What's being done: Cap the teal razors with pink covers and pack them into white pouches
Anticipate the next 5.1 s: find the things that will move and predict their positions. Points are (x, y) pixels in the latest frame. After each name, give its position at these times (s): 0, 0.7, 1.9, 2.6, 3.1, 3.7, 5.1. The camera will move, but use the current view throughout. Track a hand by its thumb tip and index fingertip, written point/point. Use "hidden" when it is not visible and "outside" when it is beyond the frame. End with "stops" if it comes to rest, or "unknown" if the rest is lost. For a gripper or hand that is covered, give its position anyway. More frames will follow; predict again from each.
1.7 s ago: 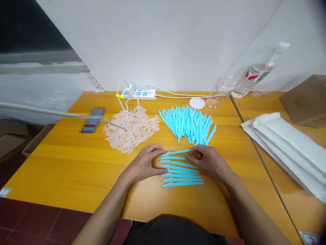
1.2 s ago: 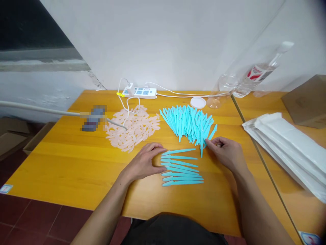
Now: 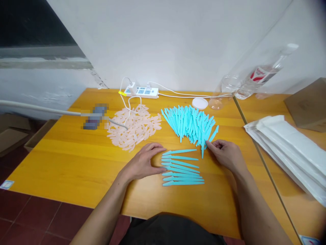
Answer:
teal razor: (214, 134) (213, 134) (204, 136) (186, 151) (183, 153) (180, 144) (181, 152)
left hand: (165, 170)/(168, 150) (155, 154)/(157, 145) (142, 142)/(143, 140) (145, 141)/(147, 143) (164, 148)/(162, 148) (164, 145)/(163, 145) (158, 150)/(160, 148)
right hand: (206, 142)/(214, 152) (207, 142)/(215, 152) (210, 141)/(207, 144) (190, 151)/(188, 156) (189, 155)/(188, 160) (191, 146)/(188, 146) unknown

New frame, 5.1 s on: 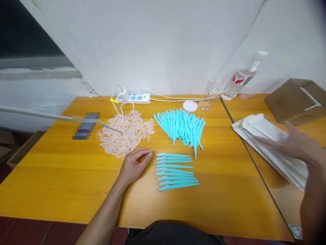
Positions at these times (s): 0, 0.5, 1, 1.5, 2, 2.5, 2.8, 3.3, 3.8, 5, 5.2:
teal razor: (174, 155) (174, 155) (174, 155) (174, 155) (174, 155) (172, 152) (183, 160) hidden hidden hidden hidden
capped teal razor: (174, 158) (174, 158) (174, 158) (174, 158) (174, 158) (174, 158) (174, 158) (178, 157) (186, 161) hidden hidden
capped teal razor: (175, 166) (175, 166) (175, 166) (175, 166) (175, 166) (175, 166) (175, 166) (175, 166) (175, 166) (173, 161) (180, 161)
white pouch: (280, 142) (254, 149) (233, 154) (217, 158) (225, 156) (228, 162) (230, 166) (231, 166) (232, 167) stops
left hand: (151, 155)/(154, 153) (152, 155)/(153, 153) (146, 148)/(147, 144) (196, 152)/(194, 140) (157, 154)/(158, 151) (155, 155)/(156, 157) (171, 160)/(171, 162) (161, 158)/(162, 156) (171, 161)/(170, 162) (156, 160)/(156, 163) (163, 160)/(162, 163)

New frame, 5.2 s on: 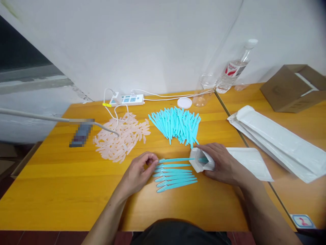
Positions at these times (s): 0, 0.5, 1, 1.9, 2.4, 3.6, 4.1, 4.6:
capped teal razor: (173, 171) (173, 171) (173, 171) (175, 170) (172, 163) hidden hidden hidden
capped teal razor: (173, 174) (173, 174) (173, 174) (173, 174) (173, 174) (170, 165) hidden hidden
left hand: (158, 160)/(158, 164) (162, 161)/(165, 159) (155, 167)/(155, 170) (158, 171)/(160, 169) (153, 165)/(154, 167) (155, 169)/(156, 171) (160, 178)/(162, 177) (154, 178)/(156, 181)

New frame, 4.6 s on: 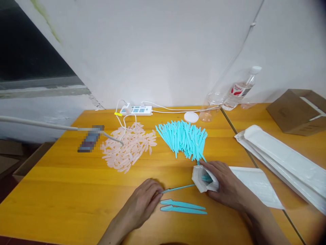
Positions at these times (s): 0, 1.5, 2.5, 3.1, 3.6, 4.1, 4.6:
capped teal razor: (183, 204) (176, 185) hidden hidden hidden hidden hidden
capped teal razor: (183, 210) (183, 210) (184, 186) (181, 188) hidden hidden hidden
white pouch: (237, 184) (231, 183) (227, 185) (221, 187) (201, 188) (190, 189) (191, 202)
left hand: (159, 194)/(161, 197) (153, 188)/(154, 191) (169, 192)/(172, 193) (177, 194)/(180, 190) (180, 191)/(175, 174) (171, 172)/(173, 158) (173, 178)/(180, 166)
right hand: (212, 186)/(199, 162) (209, 188)/(195, 164) (206, 191)/(192, 163) (199, 194)/(187, 162) (185, 202)/(199, 153) (193, 169)/(189, 169) (183, 164)/(181, 172)

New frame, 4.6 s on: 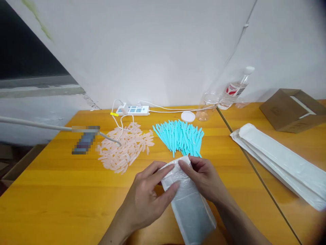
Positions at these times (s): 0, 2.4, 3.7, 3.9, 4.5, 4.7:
white pouch: (188, 201) (229, 123) stops
teal razor: hidden hidden (171, 158) (173, 163) (174, 177) (174, 177)
left hand: (171, 178)/(177, 166) (238, 164)/(237, 155) (170, 181)/(171, 188) (144, 156)/(150, 152) (155, 175)/(157, 180) (155, 174)/(157, 179)
right hand: (180, 164)/(179, 172) (221, 173)/(224, 178) (172, 164)/(166, 167) (179, 169)/(173, 165) (182, 181)/(174, 177) (182, 181)/(174, 177)

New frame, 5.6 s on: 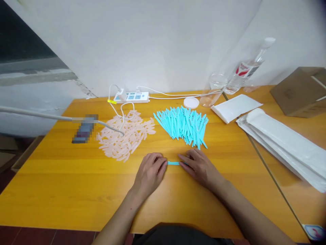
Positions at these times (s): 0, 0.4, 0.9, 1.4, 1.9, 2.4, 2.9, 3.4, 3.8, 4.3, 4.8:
teal razor: hidden hidden (191, 128) (177, 156) (181, 160) (181, 162) (184, 160) (177, 163) stops
pink razor cover: hidden hidden hidden hidden (160, 154) (167, 157) (168, 157) (163, 160) stops
teal razor: hidden hidden hidden hidden hidden hidden hidden (200, 148) (206, 149) (178, 152) (164, 144)
pink razor cover: hidden hidden hidden hidden hidden hidden hidden hidden hidden (155, 146) (163, 149)
left hand: (166, 164)/(169, 160) (169, 165)/(172, 160) (147, 146)/(150, 142) (145, 142)/(147, 143) (157, 152)/(155, 154) (164, 155)/(162, 158) (172, 167)/(174, 157) (165, 164)/(168, 155) (151, 136)/(154, 134) (156, 146)/(157, 145) (162, 150)/(165, 145)
right hand: (182, 163)/(178, 159) (189, 127)/(192, 127) (192, 126)/(191, 128) (189, 156)/(191, 162) (190, 157)/(190, 162) (188, 157)/(186, 161) (197, 148)/(195, 148) (199, 138)/(201, 141) (201, 140)/(201, 143) (180, 152)/(181, 160) (166, 147)/(162, 151)

